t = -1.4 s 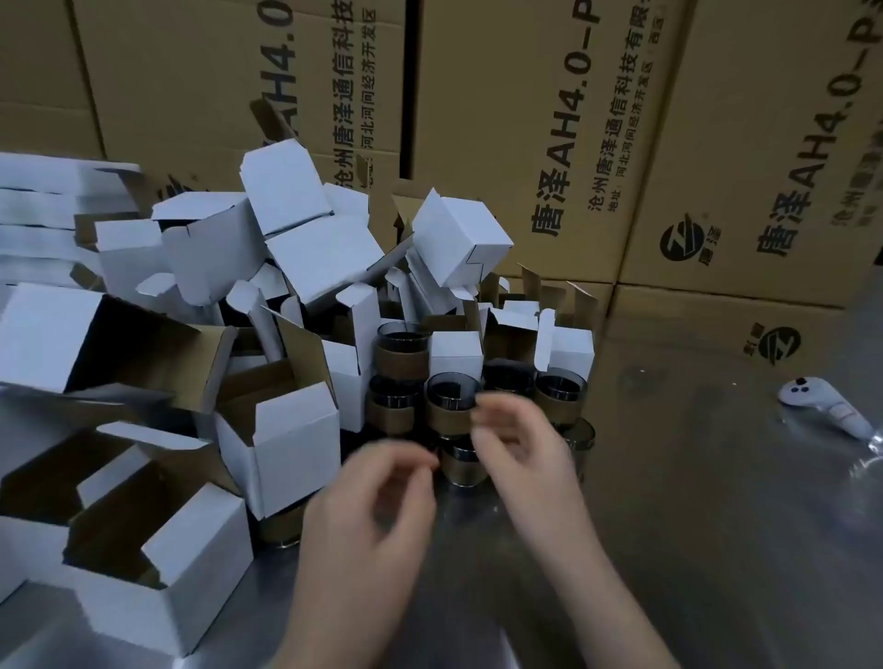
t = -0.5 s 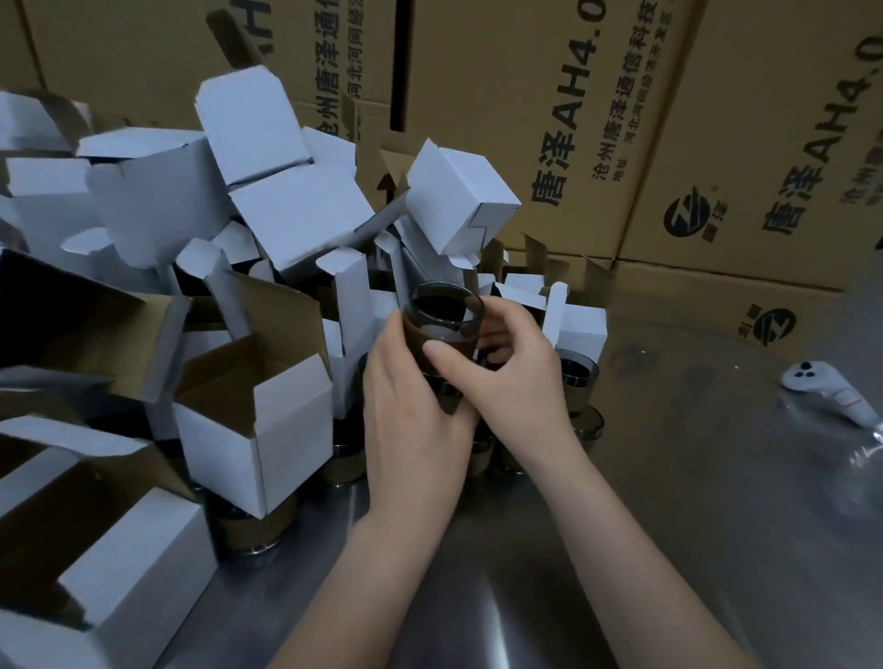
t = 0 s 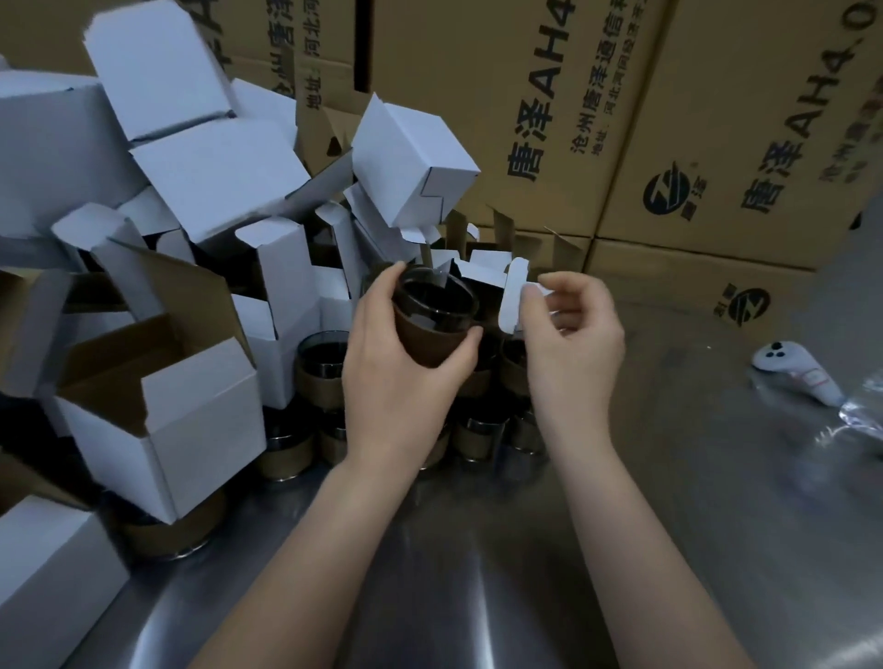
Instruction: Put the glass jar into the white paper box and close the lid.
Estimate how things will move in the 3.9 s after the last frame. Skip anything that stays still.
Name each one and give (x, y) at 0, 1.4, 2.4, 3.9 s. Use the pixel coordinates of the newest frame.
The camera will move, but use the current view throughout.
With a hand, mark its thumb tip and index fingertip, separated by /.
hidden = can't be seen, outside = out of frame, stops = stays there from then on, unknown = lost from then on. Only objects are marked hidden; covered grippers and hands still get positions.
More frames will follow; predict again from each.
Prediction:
glass jar with brown sleeve: (433, 316) (366, 371) (400, 425) (440, 427)
small white paper box: (490, 290) (498, 381) (399, 531) (409, 521)
left hand: (479, 329)/(407, 264) (404, 373)/(391, 318) (442, 454)/(434, 367) (452, 520)/(432, 402)
right hand: (526, 288)/(535, 280) (632, 221)/(628, 213) (480, 338)/(477, 327) (424, 449)/(434, 380)

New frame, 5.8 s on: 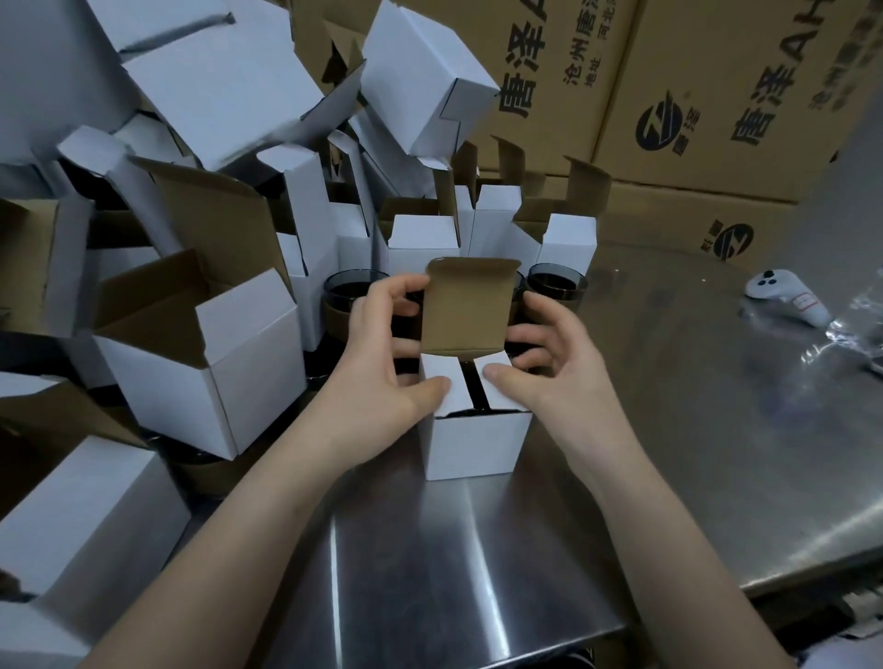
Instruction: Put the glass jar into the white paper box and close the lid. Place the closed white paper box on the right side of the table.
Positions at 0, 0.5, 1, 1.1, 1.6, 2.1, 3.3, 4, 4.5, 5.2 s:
small white paper box: (473, 425) (480, 420) (477, 424) (477, 424) (472, 428) (471, 421) (629, 411) (625, 320) (619, 282) (620, 256)
left hand: (455, 376)/(437, 274) (444, 380)/(472, 360) (481, 419)/(483, 364) (477, 406)/(483, 361) (475, 403)/(498, 376) (464, 402)/(490, 363) (500, 438)/(505, 420) (491, 438)/(501, 432) (488, 434)/(499, 432) (490, 425)/(503, 426)
right hand: (484, 366)/(521, 289) (534, 378)/(489, 352) (476, 414)/(468, 360) (480, 403)/(468, 357) (493, 389)/(465, 360) (480, 404)/(464, 367) (668, 437)/(675, 372) (667, 327)/(679, 309) (629, 308)/(656, 289) (626, 279)/(653, 269)

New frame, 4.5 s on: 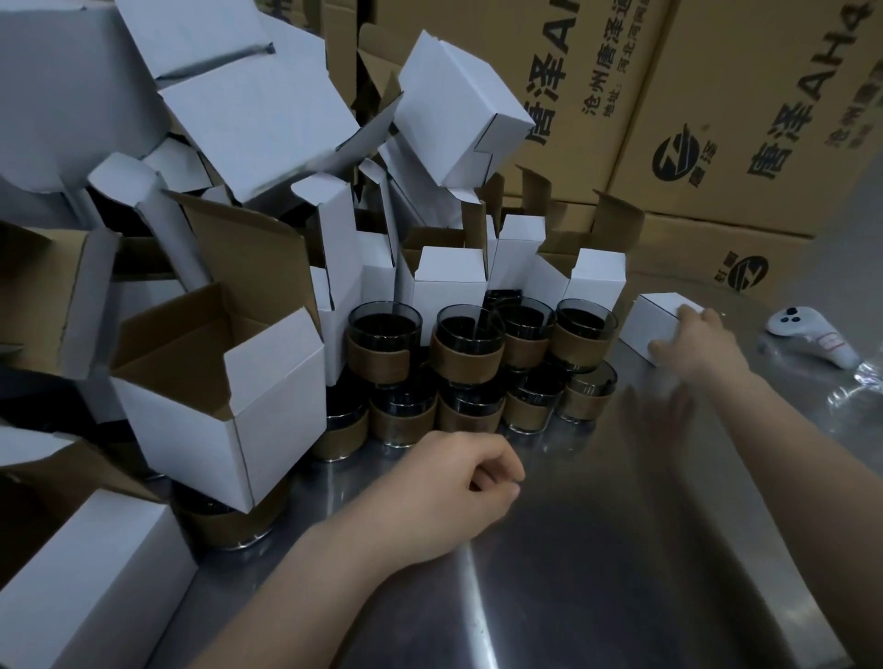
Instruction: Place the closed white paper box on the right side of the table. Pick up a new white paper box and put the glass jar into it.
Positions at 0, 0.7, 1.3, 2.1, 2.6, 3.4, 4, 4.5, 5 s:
small white paper box: (657, 326) (646, 289) (661, 290) stops
small white paper box: (581, 280) (581, 280) (581, 280) (576, 278) (657, 209) (536, 415) (537, 432) stops
glass jar with brown sleeve: (582, 334) (582, 334) (582, 334) (582, 334) (582, 334) (585, 334) (587, 334) (620, 275) (633, 270)
left hand: (516, 483)/(527, 481) (517, 471)/(530, 473) (514, 465)/(530, 468) (506, 463)/(527, 470) (496, 424)/(522, 408) (561, 450)/(492, 303) (560, 463)/(481, 334) (560, 457)/(473, 334) (557, 447)/(468, 328)
right hand: (653, 344)/(681, 325) (647, 312)/(674, 303) (664, 261)/(673, 237) (611, 259)/(605, 267) (755, 191)/(731, 181) (545, 296)/(543, 334) (562, 339)/(566, 296) (635, 264)/(623, 235) (667, 289)/(608, 204)

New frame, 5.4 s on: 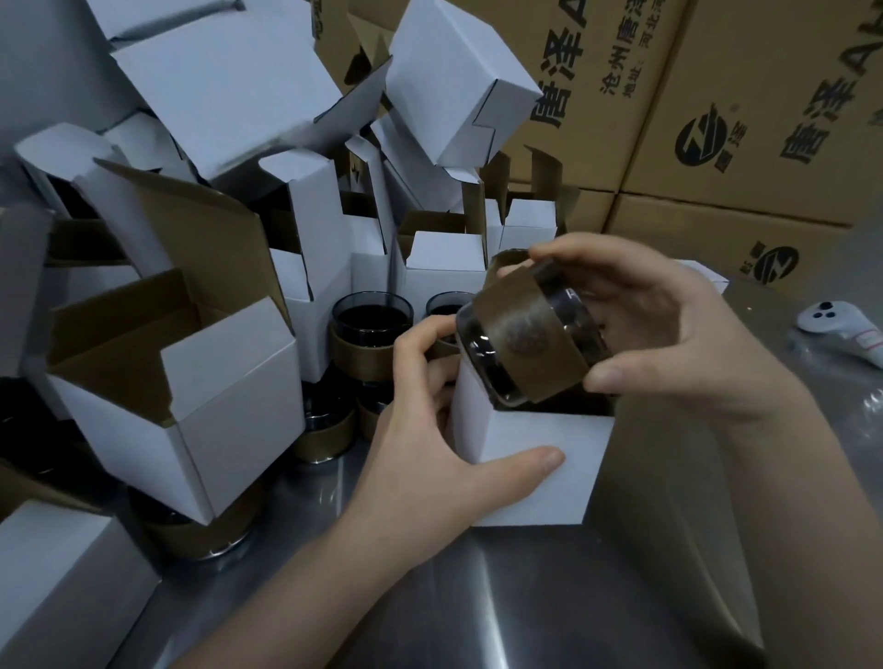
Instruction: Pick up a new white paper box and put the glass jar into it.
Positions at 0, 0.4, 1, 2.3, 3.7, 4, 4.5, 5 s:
small white paper box: (533, 452) (514, 452) (510, 482) (535, 475) (531, 499) (535, 498) (531, 499) (527, 496)
glass jar with brown sleeve: (531, 335) (559, 368) (545, 428) (541, 439) hidden hidden hidden hidden
left hand: (556, 461)/(473, 317) (533, 445)/(494, 305) (529, 471)/(524, 331) (539, 482)/(500, 371) (521, 459)/(525, 369) (532, 470)/(518, 397) (483, 457)/(529, 457) (538, 519)/(542, 440)
right hand: (577, 376)/(532, 254) (609, 408)/(548, 305) (566, 494)/(489, 388) (555, 375)/(516, 348) (555, 435)/(548, 376) (573, 439)/(549, 421) (582, 440)/(554, 433) (547, 499)/(537, 419)

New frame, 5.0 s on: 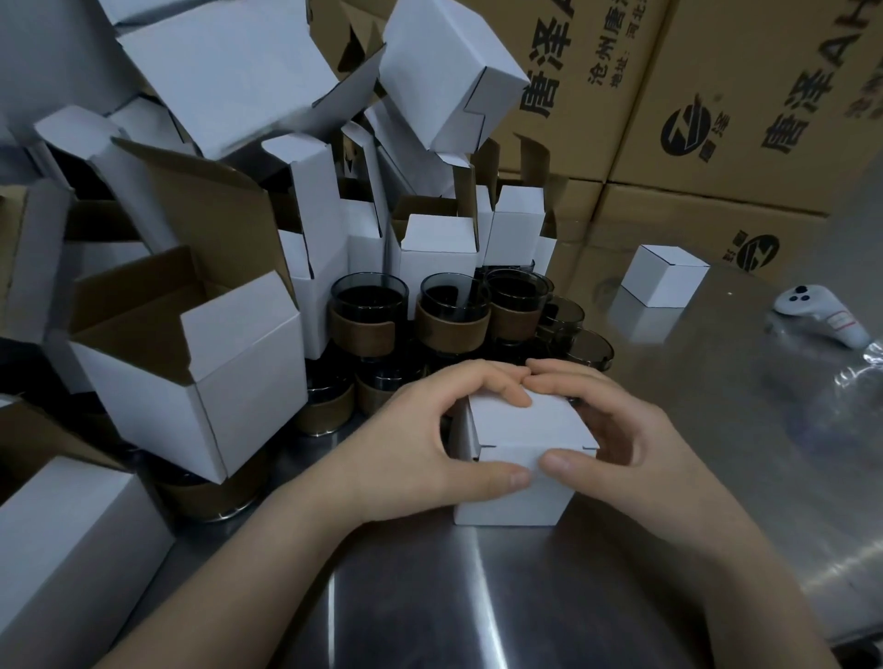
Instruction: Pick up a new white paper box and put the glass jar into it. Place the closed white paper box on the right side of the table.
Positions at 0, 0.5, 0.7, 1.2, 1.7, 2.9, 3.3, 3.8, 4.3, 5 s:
small white paper box: (517, 458) (517, 457) (513, 457) (511, 451) (506, 451) (702, 329) (688, 303) (676, 292) (712, 281) (712, 281)
small white paper box: (451, 74) (451, 74) (451, 74) (451, 74) (451, 74) (451, 74) (451, 74) (451, 74) (446, 72) (521, 54)
left hand: (527, 477)/(531, 407) (523, 444)/(546, 399) (524, 444)/(545, 406) (505, 443)/(535, 417) (511, 444)/(518, 378) (528, 461)/(527, 463) (528, 461)/(526, 459) (523, 458)/(524, 461) (520, 455)/(525, 461) (510, 428)/(530, 425)
right hand: (536, 459)/(526, 389) (534, 437)/(520, 384) (532, 448)/(517, 395) (518, 438)/(490, 379) (516, 454)/(485, 378) (726, 328)/(713, 309) (701, 319)/(709, 292) (685, 310)/(702, 265) (472, 58)/outside (517, 53)/(591, 14)

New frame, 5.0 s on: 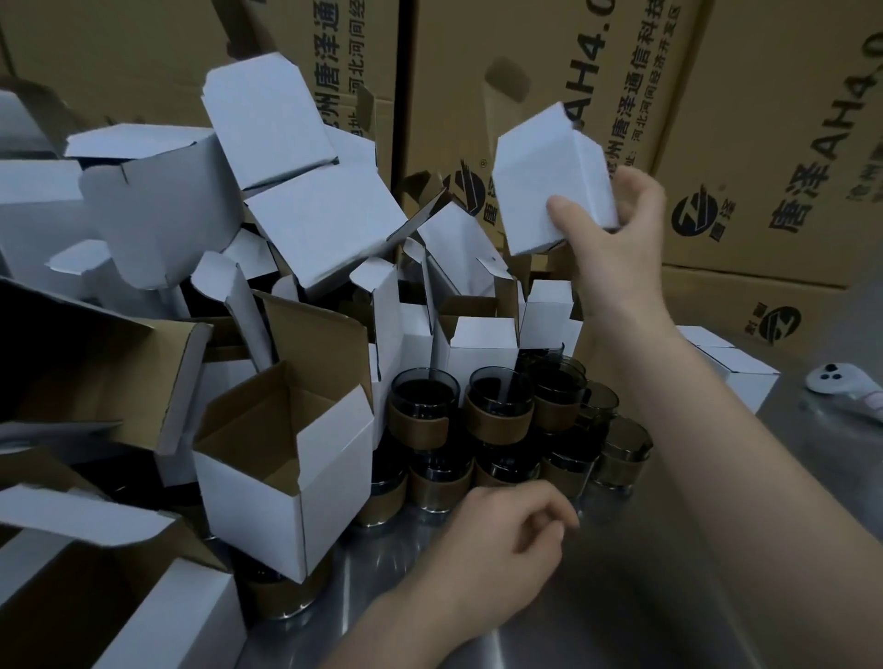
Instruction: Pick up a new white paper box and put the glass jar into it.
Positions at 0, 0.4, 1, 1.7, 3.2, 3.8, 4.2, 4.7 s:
small white paper box: (552, 183) (557, 289) (476, 376) (480, 394) (517, 445) (530, 464) (527, 480) (525, 485)
glass jar with brown sleeve: (555, 393) (555, 393) (560, 392) (566, 390) (565, 294) (573, 341) (587, 389) (572, 427)
left hand: (563, 525)/(582, 522) (482, 436)/(495, 393) (522, 431)/(429, 319) (531, 449)/(453, 357) (524, 445)/(466, 324) (514, 452)/(493, 335) (505, 449)/(499, 348) (511, 456)/(505, 353)
right hand: (556, 197)/(616, 165) (554, 332)/(621, 264) (481, 446)/(536, 341) (533, 393)/(561, 331) (589, 315)/(552, 230) (637, 374)/(570, 288) (661, 418)/(568, 327) (620, 469)/(527, 385)

